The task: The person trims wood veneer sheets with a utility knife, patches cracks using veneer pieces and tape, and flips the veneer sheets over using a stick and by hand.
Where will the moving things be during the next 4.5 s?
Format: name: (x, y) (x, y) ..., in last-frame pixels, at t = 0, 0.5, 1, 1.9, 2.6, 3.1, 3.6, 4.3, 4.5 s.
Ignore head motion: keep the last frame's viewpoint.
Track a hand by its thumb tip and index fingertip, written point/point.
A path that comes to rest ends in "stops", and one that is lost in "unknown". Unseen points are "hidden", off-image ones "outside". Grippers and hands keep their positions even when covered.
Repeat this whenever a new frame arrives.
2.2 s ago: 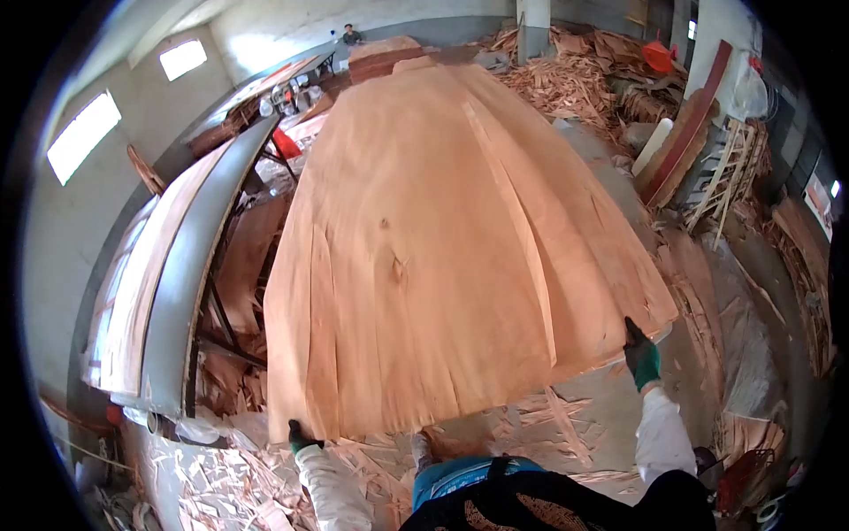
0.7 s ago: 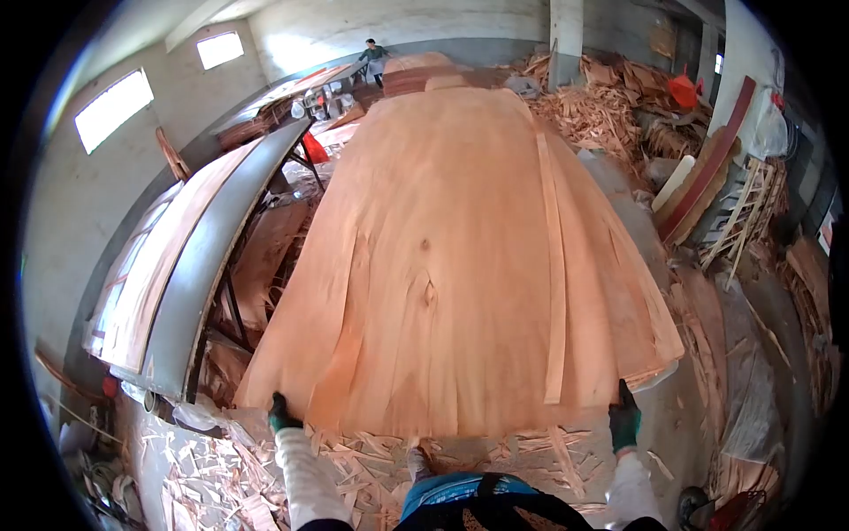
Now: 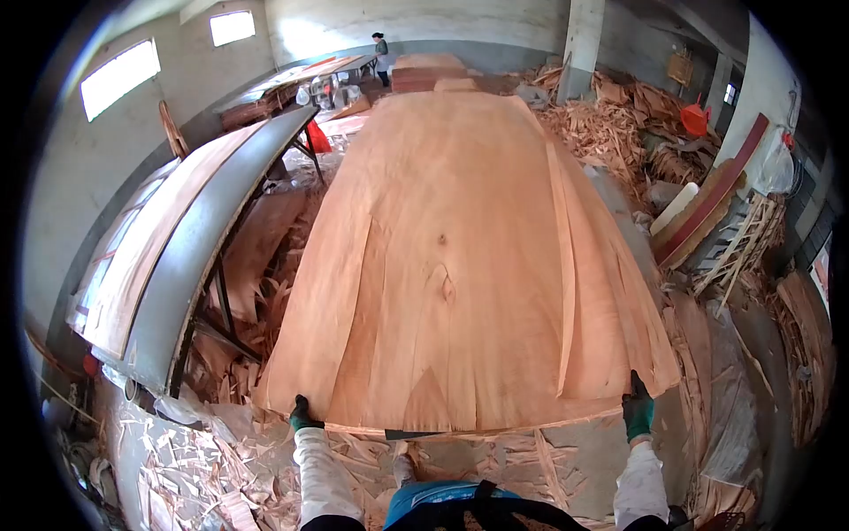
large wood veneer sheet with knots: (462, 239) (446, 273) (444, 296) (502, 282) (528, 281) (527, 283) (502, 253) (540, 262) (555, 267)
long thin wooden stick: hidden hidden hidden hidden (642, 406) (625, 397) (596, 419) (610, 399) (617, 362)
left hand: (299, 393)/(307, 394) (293, 386)/(301, 386) (315, 407)/(305, 400) (312, 427)/(300, 413) (457, 375)/(438, 362) (593, 347)/(580, 348) (509, 343)/(507, 347) (587, 330)/(586, 331) (648, 308)/(640, 311)
right hand: (629, 395)/(634, 373) (629, 386)/(631, 364) (626, 391)/(631, 367) (618, 395)/(625, 384) (655, 441)/(660, 432) (647, 451)/(649, 442) (598, 456)/(600, 449) (623, 422)/(625, 418) (633, 412)/(630, 411)

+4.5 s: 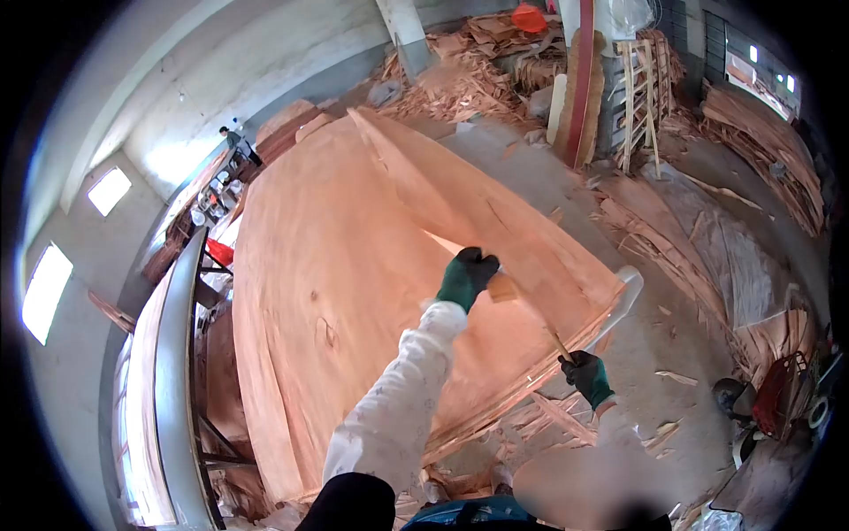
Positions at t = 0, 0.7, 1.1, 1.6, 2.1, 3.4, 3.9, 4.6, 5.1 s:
long thin wooden stick: (535, 311) (501, 234) (455, 258) (397, 296) (345, 325) (233, 259) (233, 259) hidden hidden
large smooth wood veneer sheet: (143, 392) (143, 392) (143, 392) (143, 392) (143, 392) (143, 392) (143, 392) (143, 392) (136, 363)
left hand: (493, 257)/(489, 264) (396, 390)/(408, 385) (313, 455)/(310, 449) (365, 450)/(342, 435) (358, 462)/(340, 443) (187, 491)/(186, 502) unknown
right hand: (563, 362)/(562, 362) (620, 377)/(620, 368) (509, 385)/(507, 381) (429, 403)/(429, 397) (304, 449)/(306, 440) (265, 437)/(274, 433) unknown

